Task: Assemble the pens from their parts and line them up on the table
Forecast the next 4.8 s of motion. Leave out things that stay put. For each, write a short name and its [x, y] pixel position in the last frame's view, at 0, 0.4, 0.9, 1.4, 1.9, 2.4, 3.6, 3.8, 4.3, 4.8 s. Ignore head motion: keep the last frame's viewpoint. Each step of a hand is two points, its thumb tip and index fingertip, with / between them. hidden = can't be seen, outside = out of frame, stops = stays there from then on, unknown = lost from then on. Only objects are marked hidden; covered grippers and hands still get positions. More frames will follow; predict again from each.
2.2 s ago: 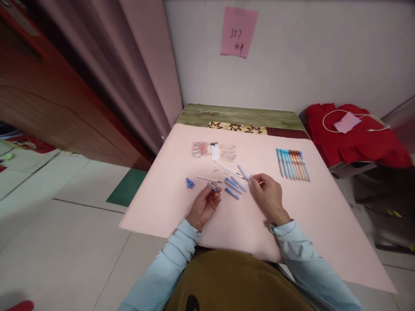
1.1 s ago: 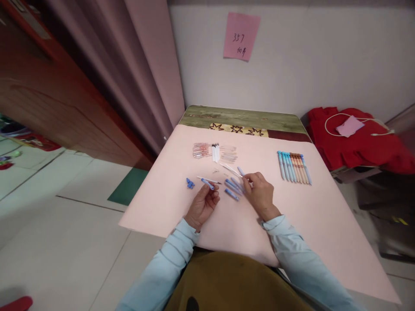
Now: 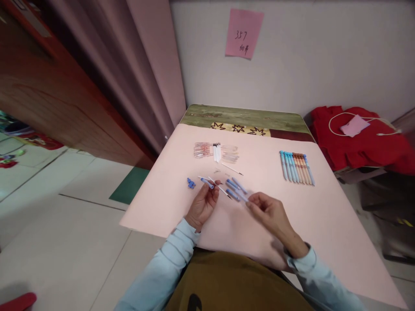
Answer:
blue pen upper barrel: [208, 183] [208, 184] [208, 183] [210, 184] [211, 184] [215, 186] stops
pale blue pen lower barrel: [242, 196] [237, 205] [236, 204] [230, 200] [231, 202] [235, 199] [232, 199] [230, 198] [231, 198] [232, 203]
left hand: [208, 185]/[212, 183] [208, 184]/[212, 183] [209, 184]/[211, 183] [212, 185]/[214, 184] [212, 184]/[216, 184] [219, 188]/[220, 187] [221, 190]/[221, 188] [223, 191]/[223, 189] stops
right hand: [249, 202]/[250, 205] [243, 212]/[245, 216] [242, 211]/[244, 215] [235, 205]/[236, 208] [238, 210]/[238, 210] [237, 204]/[238, 200] [234, 204]/[236, 201] [237, 203]/[237, 206] [236, 202]/[237, 205] [229, 206]/[233, 200]

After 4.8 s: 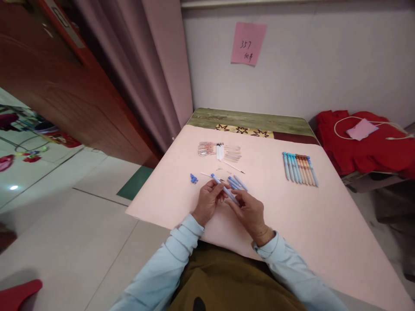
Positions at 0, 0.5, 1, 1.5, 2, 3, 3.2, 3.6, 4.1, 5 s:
blue pen upper barrel: [217, 181] [217, 181] [220, 182] [220, 183] [227, 186] [226, 181] [229, 182] [232, 180] [237, 180] [320, 159]
pale blue pen lower barrel: [231, 197] [229, 194] [231, 194] [230, 196] [235, 198] [234, 191] [237, 192] [240, 190] [245, 190] [323, 169]
small blue pen cap: hidden hidden hidden hidden hidden [213, 167] [220, 169] [227, 170] [233, 171] [320, 153]
left hand: [224, 185]/[224, 185] [225, 186]/[223, 186] [227, 189]/[226, 189] [227, 190]/[228, 190] [197, 174]/[198, 171] [212, 165]/[213, 167] [218, 166]/[219, 167] [228, 168]/[225, 168] [237, 167]/[232, 167] [220, 196]/[215, 196]
right hand: [228, 199]/[233, 195] [233, 198]/[231, 202] [232, 199]/[233, 198] [233, 199]/[230, 203] [233, 200]/[234, 198] [234, 195]/[234, 199] [237, 196]/[239, 200] [240, 197]/[241, 200] [244, 194]/[246, 193] [325, 172]/[326, 176]

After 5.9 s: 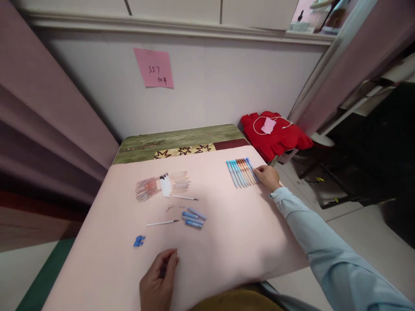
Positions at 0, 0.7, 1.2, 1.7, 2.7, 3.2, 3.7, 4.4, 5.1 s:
pale blue pen lower barrel: [196, 214] [196, 214] [196, 214] [199, 216] [199, 204] [199, 206] [203, 198] [197, 207] [198, 205]
left hand: [177, 256]/[175, 253] [177, 260]/[180, 258] [177, 261]/[179, 259] [178, 262]/[179, 259] [177, 263]/[179, 259] [177, 263]/[178, 260] [178, 263]/[179, 260] [138, 265]/[137, 262] [161, 239]/[162, 237]
right hand: [255, 170]/[257, 173] [210, 192]/[211, 192] [205, 198]/[205, 200] [202, 216]/[204, 217] [203, 211]/[205, 213] [203, 211]/[205, 214] [204, 209]/[203, 203] [206, 213]/[203, 210] [205, 211]/[204, 209]

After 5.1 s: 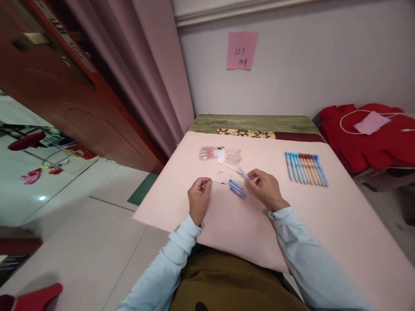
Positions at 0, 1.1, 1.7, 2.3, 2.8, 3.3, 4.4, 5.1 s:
blue pen upper barrel: [237, 193] [237, 193] [237, 193] [237, 193] [237, 193] [239, 193] [226, 179] [224, 180]
small metal spring: [220, 170] hidden [220, 165] [238, 178] [252, 173] [256, 172] [243, 174] [235, 179]
left hand: [211, 182]/[212, 182] [215, 167]/[219, 168] [219, 167]/[221, 169] [243, 181]/[241, 183] [204, 185]/[204, 184] [235, 192]/[238, 191] [224, 181]/[222, 180] [224, 181]/[223, 178]
right hand: [250, 181]/[249, 179] [251, 182]/[249, 183] [249, 179]/[250, 183] [240, 182]/[239, 181] [253, 169]/[254, 173] [258, 167]/[259, 169] [246, 174]/[246, 176] [237, 181]/[238, 184]

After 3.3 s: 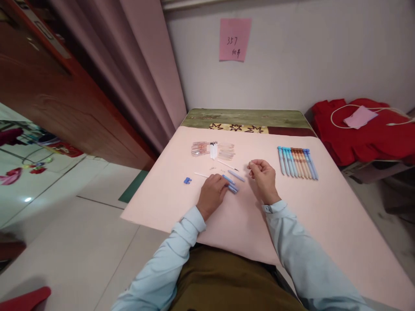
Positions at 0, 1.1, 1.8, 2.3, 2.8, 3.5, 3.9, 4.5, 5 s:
blue pen upper barrel: [231, 188] [218, 175] [216, 176] [224, 178] [224, 179] [217, 180] [222, 179] [222, 180] [212, 178]
small metal spring: [248, 167] [235, 169] [227, 175] [229, 177] [228, 178] [234, 172] [228, 178] [225, 180] hidden
left hand: [227, 187]/[230, 187] [215, 177]/[213, 176] [215, 177]/[215, 174] [216, 176]/[219, 178] [218, 178]/[222, 180] [212, 176]/[216, 179] [215, 177]/[219, 178] [219, 180]/[220, 178] [206, 178]/[207, 176]
right hand: [250, 163]/[252, 164] [237, 169]/[238, 171] [228, 177]/[230, 180] [230, 177]/[232, 179] [229, 179]/[231, 182] [236, 173]/[237, 175] [231, 179]/[232, 181] [225, 182]/[229, 183] [227, 169]/[227, 171]

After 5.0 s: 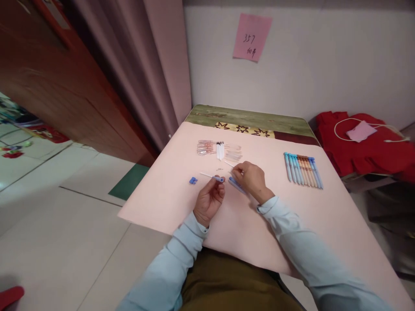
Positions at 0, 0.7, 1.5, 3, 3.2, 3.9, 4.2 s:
blue pen upper barrel: [219, 179] [219, 179] [220, 182] [211, 178] [207, 177] [209, 182] [210, 182]
left hand: [215, 179]/[217, 177] [216, 179]/[218, 177] [218, 180]/[219, 181] [207, 181]/[209, 176] [204, 179]/[205, 177] [208, 179]/[211, 181] [209, 179]/[212, 182]
right hand: [236, 171]/[235, 173] [231, 180]/[233, 181] [224, 186]/[227, 188] [243, 191]/[244, 192] [244, 193]/[246, 193] [240, 183]/[240, 183] [221, 168]/[220, 169]

